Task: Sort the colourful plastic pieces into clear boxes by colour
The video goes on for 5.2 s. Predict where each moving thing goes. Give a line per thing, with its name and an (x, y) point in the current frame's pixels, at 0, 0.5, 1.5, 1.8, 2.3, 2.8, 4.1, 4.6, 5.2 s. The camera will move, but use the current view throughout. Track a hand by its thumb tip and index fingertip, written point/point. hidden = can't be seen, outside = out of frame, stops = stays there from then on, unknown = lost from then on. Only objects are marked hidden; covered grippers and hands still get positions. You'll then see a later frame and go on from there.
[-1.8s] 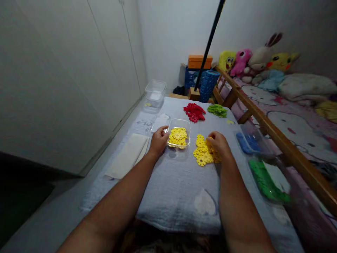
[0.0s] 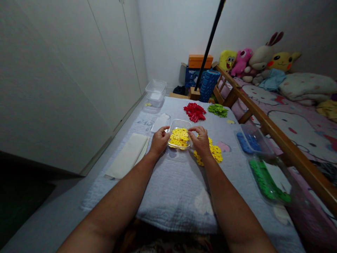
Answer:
yellow flower-shaped disc: hidden (202, 138) (194, 132) (186, 133) hidden hidden hidden hidden hidden
yellow flower-shaped disc: hidden hidden hidden hidden hidden (200, 137) (184, 133) hidden hidden
right hand: (189, 132)/(188, 132) (201, 138)/(202, 135) (197, 132)/(198, 134) (189, 134)/(188, 134) (195, 131)/(193, 131) (200, 140)/(201, 137) (189, 133)/(186, 133) (190, 132)/(188, 132) (198, 139)/(198, 138)

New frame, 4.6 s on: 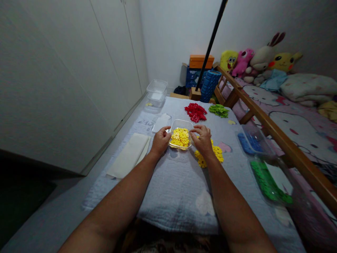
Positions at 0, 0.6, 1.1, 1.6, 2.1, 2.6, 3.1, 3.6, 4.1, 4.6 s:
yellow flower-shaped disc: hidden (199, 139) (198, 134) (187, 132) hidden hidden hidden hidden hidden hidden
yellow flower-shaped disc: hidden hidden hidden hidden hidden (208, 141) (207, 139) (193, 132) (186, 132) hidden
right hand: (191, 133)/(189, 132) (199, 140)/(199, 139) (201, 134)/(200, 134) (191, 133)/(189, 133) (196, 131)/(193, 131) (209, 140)/(209, 136) (208, 139)/(206, 137) (196, 131)/(194, 131) (190, 133)/(187, 133) (198, 132)/(195, 132)

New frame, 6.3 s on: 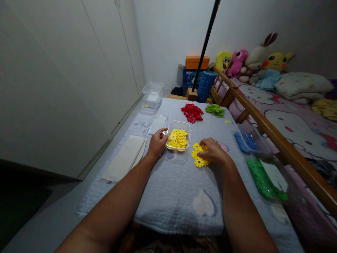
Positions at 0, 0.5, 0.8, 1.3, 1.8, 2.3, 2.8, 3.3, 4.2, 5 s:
yellow flower-shaped disc: hidden hidden (203, 148) (201, 144) (185, 138) hidden hidden hidden hidden hidden
yellow flower-shaped disc: hidden hidden hidden hidden hidden hidden (205, 143) (203, 134) hidden hidden
right hand: (199, 154)/(199, 146) (203, 146)/(201, 143) (201, 152)/(202, 147) (201, 144)/(202, 142) (188, 137)/(189, 137) (204, 136)/(202, 135) (206, 144)/(207, 142) (205, 135)/(206, 136) (188, 138)/(186, 135) (203, 149)/(203, 146)

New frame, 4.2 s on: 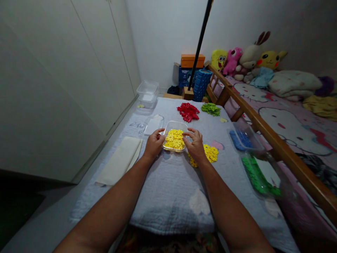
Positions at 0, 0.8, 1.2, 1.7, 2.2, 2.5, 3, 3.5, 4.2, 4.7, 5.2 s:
yellow flower-shaped disc: hidden (198, 146) (194, 136) (184, 136) hidden hidden hidden hidden hidden hidden hidden
yellow flower-shaped disc: hidden hidden hidden hidden hidden (193, 145) (193, 145) (194, 134) (183, 136) hidden hidden
right hand: (184, 138)/(182, 135) (199, 148)/(199, 146) (197, 135)/(199, 136) (187, 137)/(186, 137) (197, 134)/(196, 135) (197, 142)/(197, 142) (194, 147)/(194, 144) (196, 135)/(198, 136) (187, 138)/(185, 138) (200, 142)/(200, 141) (201, 150)/(200, 147)

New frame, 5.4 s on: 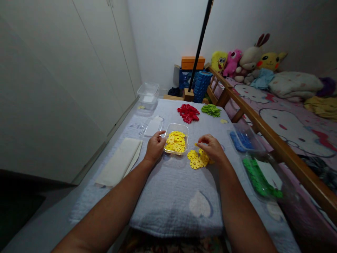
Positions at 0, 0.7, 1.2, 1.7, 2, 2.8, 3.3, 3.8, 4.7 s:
pile of yellow plastic pieces: (201, 158) (201, 158) (201, 156) (203, 152) (202, 149) (198, 145) (199, 145) (196, 146) (196, 146)
yellow flower-shaped disc: (197, 145) (175, 135) hidden hidden hidden hidden hidden hidden hidden
yellow flower-shaped disc: hidden hidden hidden hidden hidden hidden hidden (198, 142) (182, 134)
right hand: (197, 144)/(198, 144) (177, 135)/(175, 137) (189, 160)/(189, 147) (190, 150)/(189, 145) (200, 149)/(203, 141) (196, 143)/(198, 135) (197, 144)/(196, 140) (198, 142)/(199, 144) (187, 132)/(185, 132)

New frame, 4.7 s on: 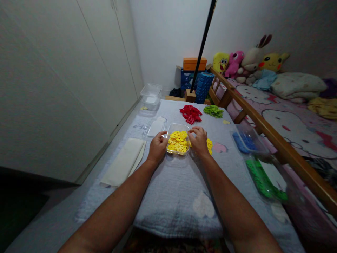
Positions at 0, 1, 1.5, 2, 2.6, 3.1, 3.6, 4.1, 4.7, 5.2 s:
yellow flower-shaped disc: hidden (198, 141) (200, 139) (191, 134) hidden hidden hidden hidden hidden hidden
yellow flower-shaped disc: hidden hidden hidden hidden hidden (208, 140) (205, 135) (179, 142) hidden hidden
right hand: (190, 133)/(188, 133) (194, 144)/(194, 141) (197, 139)/(195, 138) (195, 134)/(194, 134) (199, 135)/(197, 135) (206, 140)/(206, 138) (206, 135)/(205, 136) (181, 143)/(179, 140) (195, 142)/(195, 138) (194, 142)/(193, 139)

